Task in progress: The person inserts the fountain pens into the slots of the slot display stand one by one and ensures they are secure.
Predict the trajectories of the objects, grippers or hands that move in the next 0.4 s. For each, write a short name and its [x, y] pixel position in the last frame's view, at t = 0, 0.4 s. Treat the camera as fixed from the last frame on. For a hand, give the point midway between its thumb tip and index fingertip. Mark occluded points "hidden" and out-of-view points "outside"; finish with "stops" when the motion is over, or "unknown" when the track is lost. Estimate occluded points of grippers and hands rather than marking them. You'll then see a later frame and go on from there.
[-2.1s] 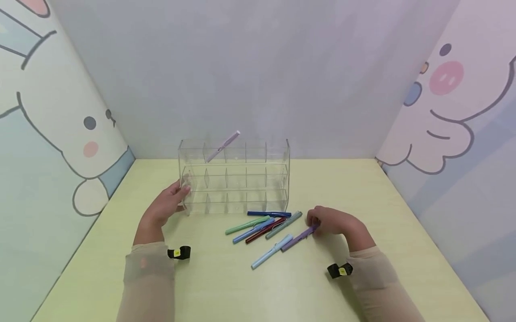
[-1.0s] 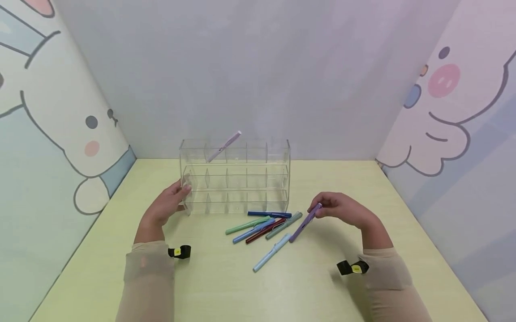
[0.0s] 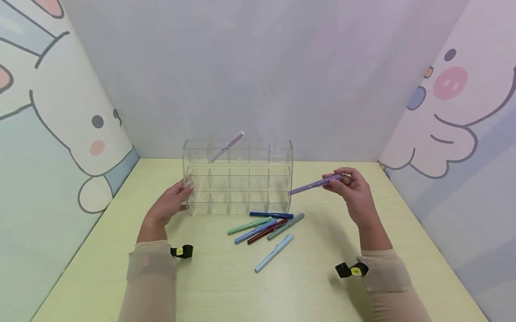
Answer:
purple fountain pen: [314, 184] [307, 158]
right hand: [335, 178] [329, 151]

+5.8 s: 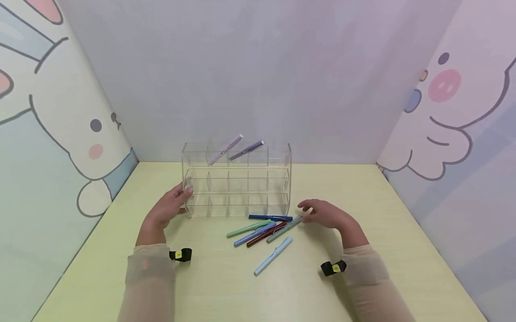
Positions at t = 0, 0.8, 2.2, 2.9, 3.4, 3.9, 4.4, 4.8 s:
gray-green fountain pen: [285, 229] [285, 230] [297, 214] [306, 191] [307, 160] [296, 137] [283, 143] [275, 147]
right hand: [302, 215] [299, 224] [311, 205] [322, 183] [328, 150] [317, 127] [299, 131] [290, 135]

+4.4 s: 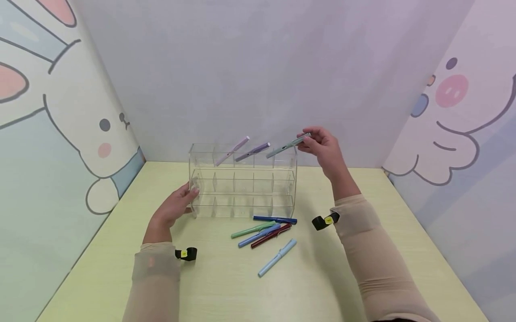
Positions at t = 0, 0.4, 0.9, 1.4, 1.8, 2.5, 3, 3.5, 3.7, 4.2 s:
gray-green fountain pen: [289, 145] [281, 149] [277, 151] stops
right hand: [305, 134] [296, 137] [290, 141] [287, 144] [284, 145] [294, 139] [318, 150] [319, 179] [314, 194] [296, 236]

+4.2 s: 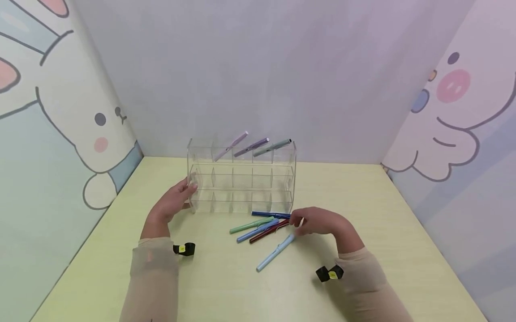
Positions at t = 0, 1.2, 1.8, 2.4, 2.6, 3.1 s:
light blue fountain pen: [276, 253] [274, 246] [277, 235] [275, 230] [273, 217] [263, 172]
right hand: [295, 232] [293, 238] [289, 222] [289, 218] [289, 208] [282, 172]

